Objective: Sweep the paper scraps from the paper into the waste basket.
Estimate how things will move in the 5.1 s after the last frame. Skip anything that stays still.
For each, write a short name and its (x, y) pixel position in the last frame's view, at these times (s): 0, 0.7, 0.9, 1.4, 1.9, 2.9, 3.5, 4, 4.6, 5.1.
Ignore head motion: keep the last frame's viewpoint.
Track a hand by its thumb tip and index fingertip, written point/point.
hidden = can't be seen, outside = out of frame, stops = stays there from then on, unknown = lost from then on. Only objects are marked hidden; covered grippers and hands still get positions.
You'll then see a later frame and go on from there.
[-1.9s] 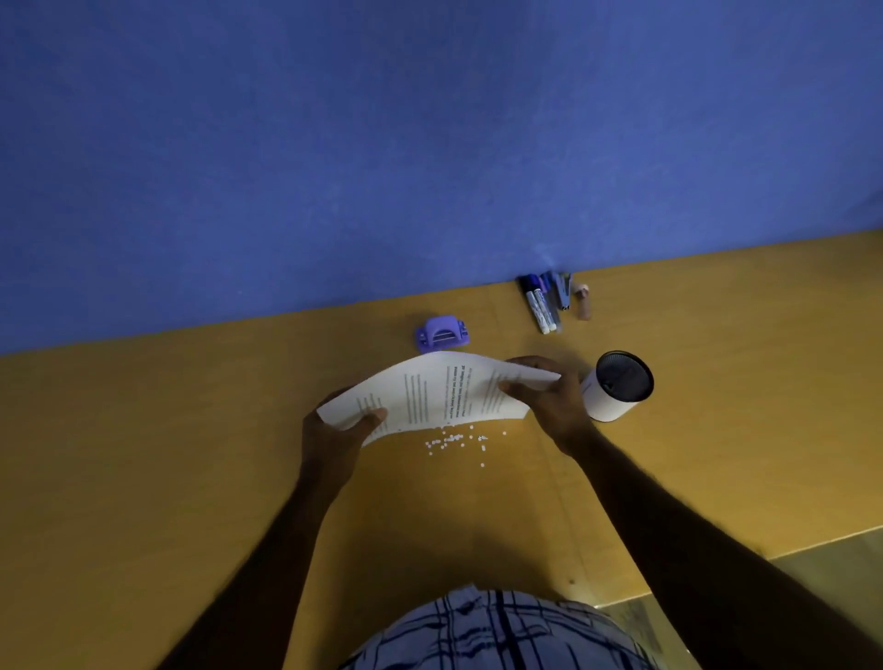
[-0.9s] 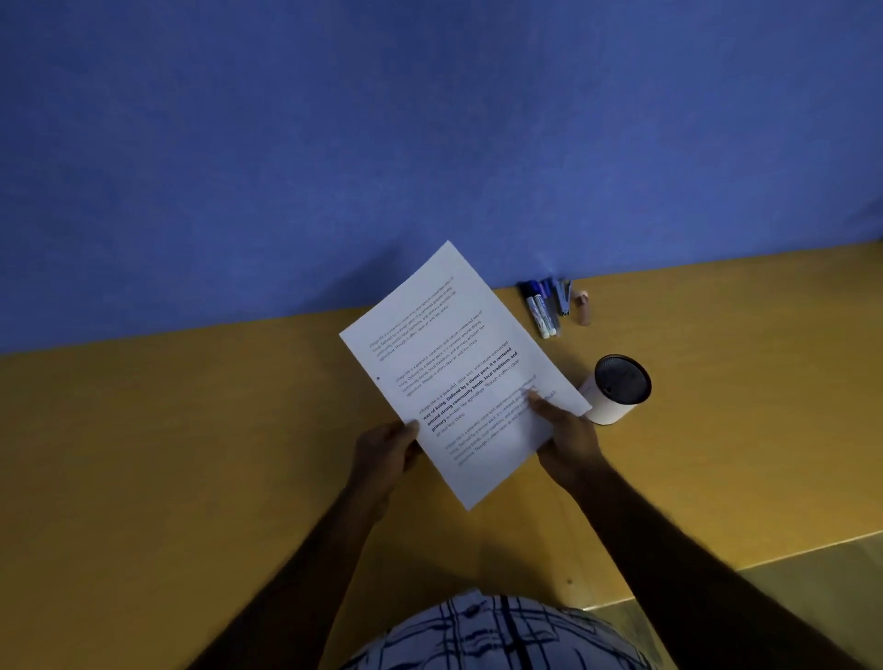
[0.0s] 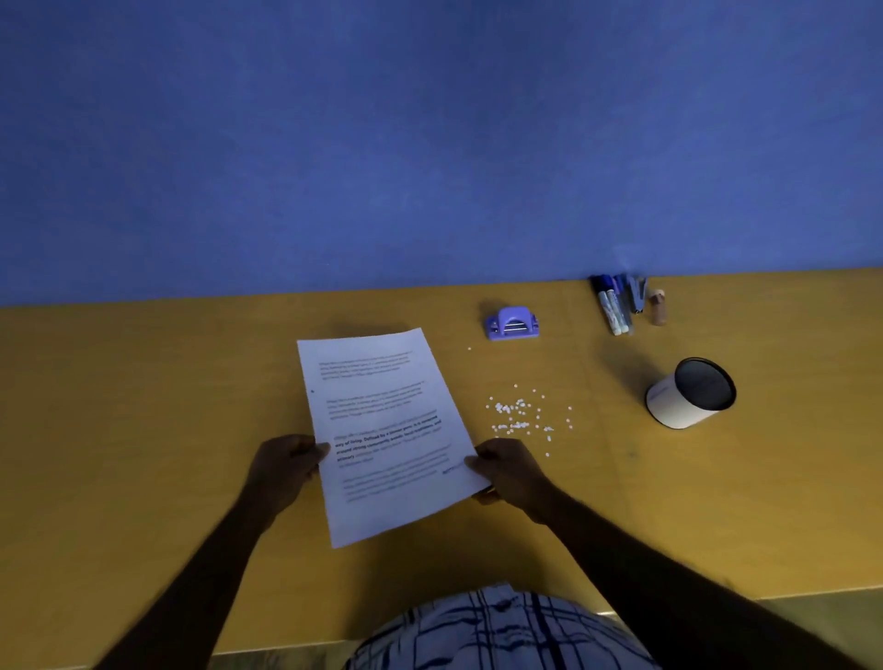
printed paper sheet: (389, 427) (370, 439) stops
white paper punch scraps: (520, 416) (520, 416) (520, 416) (520, 416) (520, 416) (510, 412) (513, 415) (510, 426) (508, 428) (541, 434)
left hand: (325, 448)/(324, 458) (304, 450)/(307, 458) (304, 448)/(303, 454) (267, 463)/(269, 452) (415, 442)/(397, 414) (485, 385)/(457, 343) (514, 437)/(503, 383) (507, 452)/(488, 395) (502, 459)/(482, 403) (551, 478)/(530, 420)
right hand: (468, 459)/(470, 465) (429, 494)/(435, 499) (425, 494)/(434, 500) (467, 472)/(470, 479) (522, 461)/(531, 423) (503, 455)/(522, 404) (530, 412)/(538, 375) (523, 456)/(513, 406) (519, 461)/(514, 406) (548, 460)/(576, 420)

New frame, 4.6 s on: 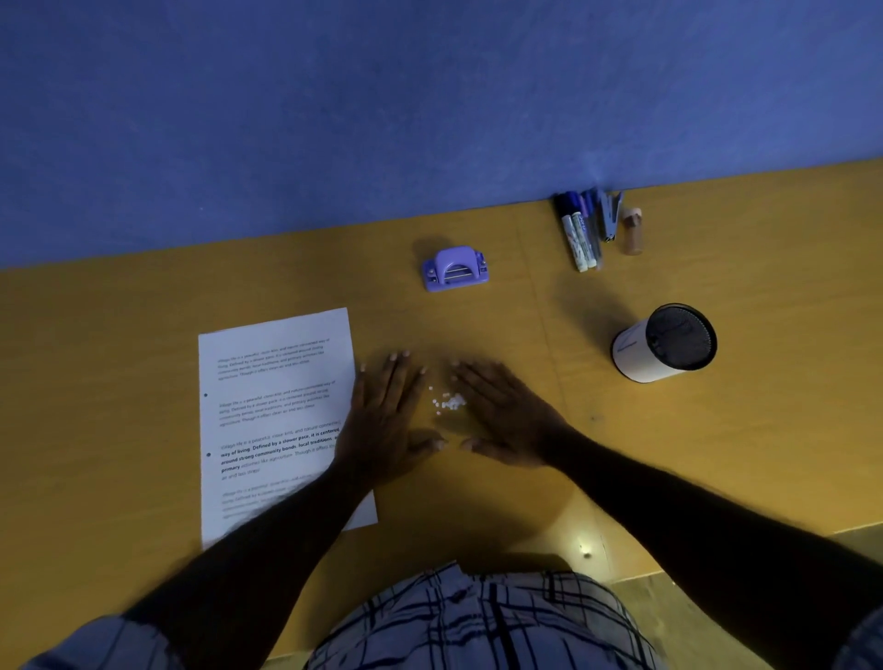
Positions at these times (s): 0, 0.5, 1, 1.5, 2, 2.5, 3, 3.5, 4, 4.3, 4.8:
white paper punch scraps: (450, 402) (488, 404) (482, 404) (478, 401) (478, 401) (478, 397) (478, 397) (482, 400) (473, 409) (480, 414) (489, 420)
left hand: (443, 439)/(420, 372) (499, 458)/(477, 388) (451, 458)/(424, 385) (438, 463)/(405, 395) (432, 460)/(399, 396) (431, 457)/(400, 393) (439, 462)/(415, 399) (444, 461)/(423, 398) (445, 463)/(422, 408) (453, 459)/(430, 403) (511, 444)/(493, 390)
right hand: (462, 440)/(457, 374) (497, 433)/(530, 382) (473, 441)/(505, 385) (490, 434)/(529, 370) (461, 421)/(490, 352) (476, 407)/(501, 349) (484, 404)/(501, 360) (477, 439)/(470, 419) (476, 428)/(470, 419) (491, 406)/(484, 396) (547, 397)/(543, 383)

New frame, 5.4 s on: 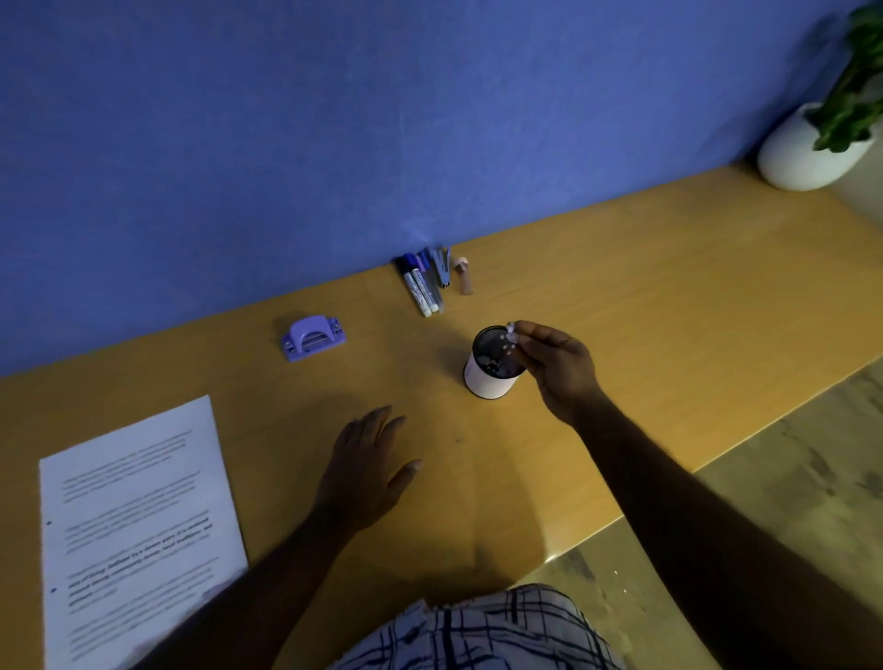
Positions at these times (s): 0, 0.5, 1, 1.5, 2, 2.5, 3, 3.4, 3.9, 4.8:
left hand: (418, 459)/(399, 421) (408, 454)/(390, 420) (387, 463)/(367, 431) (338, 488)/(318, 459) (338, 490)/(317, 453) (374, 505)/(346, 449) (370, 503)/(347, 448) (355, 501)/(336, 450) (349, 502)/(326, 452) (335, 464)/(337, 459)
right hand: (520, 340)/(514, 327) (519, 338)/(509, 329) (532, 334)/(511, 322) (524, 347)/(513, 326) (496, 350)/(492, 336) (400, 464)/(397, 433) (375, 475)/(365, 430) (358, 481)/(348, 434) (361, 497)/(358, 438) (349, 458)/(342, 445)

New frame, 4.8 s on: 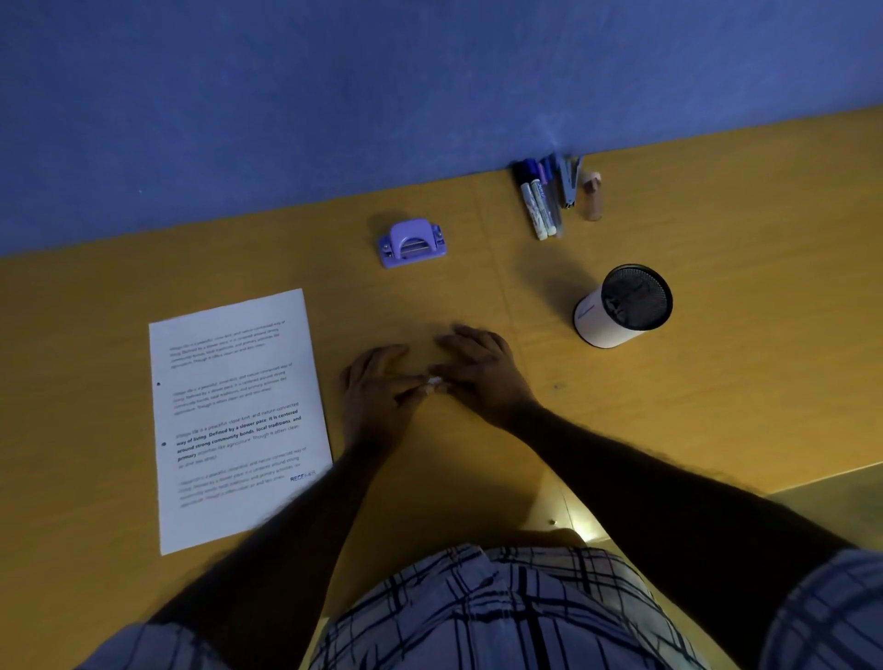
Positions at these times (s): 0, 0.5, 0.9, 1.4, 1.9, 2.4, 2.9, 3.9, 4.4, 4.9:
white paper punch scraps: (433, 381) (433, 385) (432, 381) (462, 347) (615, 290) hidden hidden (435, 383) stops
left hand: (426, 385)/(426, 379) (426, 383)/(423, 382) (421, 376)/(417, 375) (454, 342)/(464, 346) (614, 292)/(611, 281) (625, 284)/(638, 273) (606, 282)/(627, 259) (395, 376)/(400, 358) (406, 374)/(410, 360) (430, 373)/(443, 356)
right hand: (440, 382)/(432, 366) (440, 383)/(441, 376) (440, 378)/(443, 374) (477, 348)/(466, 355) (635, 293)/(626, 301) (671, 290)/(652, 282) (682, 303)/(665, 276) (502, 346)/(493, 333) (560, 316)/(565, 307) (654, 302)/(656, 306)

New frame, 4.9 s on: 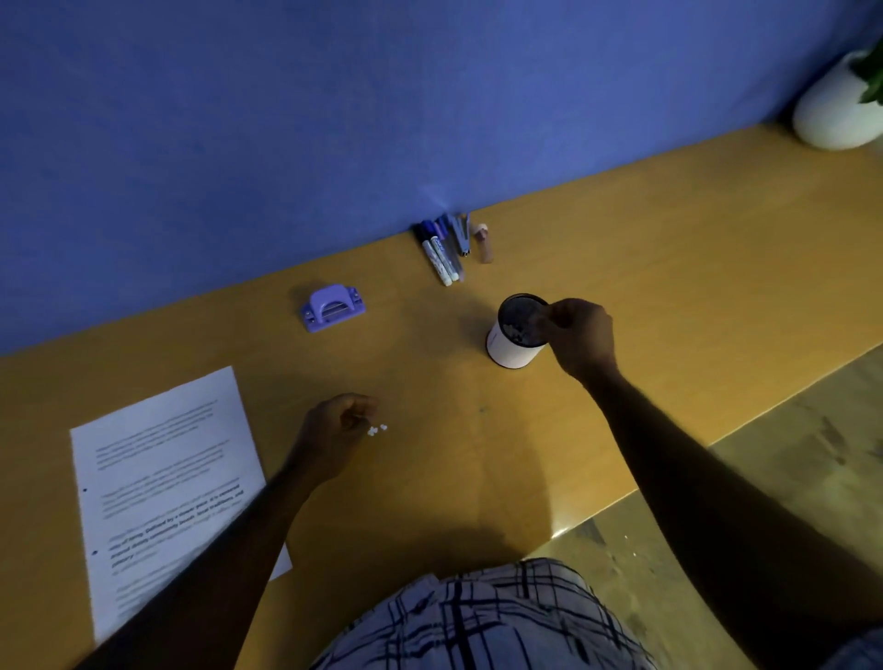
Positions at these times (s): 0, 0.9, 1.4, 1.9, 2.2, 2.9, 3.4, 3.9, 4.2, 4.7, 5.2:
white paper punch scraps: (375, 430) (375, 430) (375, 430) (376, 430) (378, 428) (376, 429) (377, 430) (428, 372) (499, 328) hidden hidden
left hand: (362, 420)/(373, 403) (365, 472)/(342, 429) (380, 471)/(355, 425) (376, 442)/(368, 422) (375, 429)/(363, 419) (368, 428)/(365, 429) (363, 428)/(357, 426) (415, 368)/(421, 369) (495, 327)/(498, 331) (518, 305)/(525, 299) (517, 315)/(528, 295)
right hand: (538, 321)/(542, 324) (425, 437)/(424, 401) (404, 465)/(406, 412) (405, 446)/(401, 416) (394, 435)/(389, 411) (384, 428)/(382, 420) (385, 423)/(383, 417) (436, 375)/(424, 392) (508, 334)/(496, 348) (555, 311)/(542, 314) (553, 308)/(541, 308)

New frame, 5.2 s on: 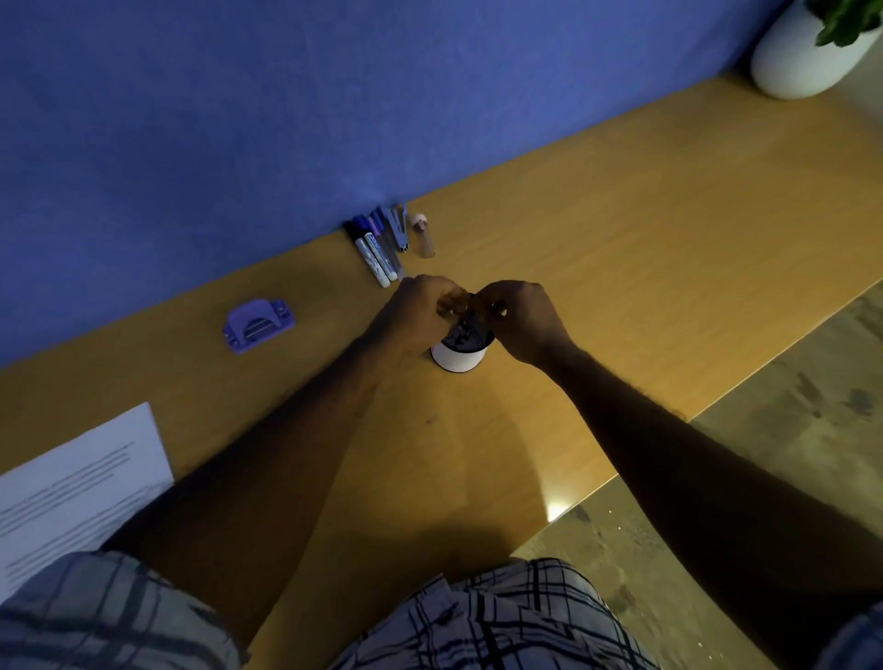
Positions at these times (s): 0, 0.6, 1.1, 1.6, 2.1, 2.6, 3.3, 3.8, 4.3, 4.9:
left hand: (452, 318)/(464, 295) (440, 299)/(457, 269) (441, 286)/(457, 266) (430, 283)/(458, 289) (420, 293)/(458, 308) (372, 301)/(413, 309) (271, 485)/(268, 454) (314, 507)/(288, 459) (304, 494)/(287, 455) (276, 480)/(271, 459)
right hand: (490, 308)/(478, 309) (475, 313)/(462, 300) (469, 334)/(447, 307) (473, 302)/(472, 280) (485, 309)/(479, 304) (484, 310)/(462, 298) (353, 467)/(340, 434) (322, 503)/(323, 443) (328, 475)/(322, 440) (314, 462)/(314, 451)

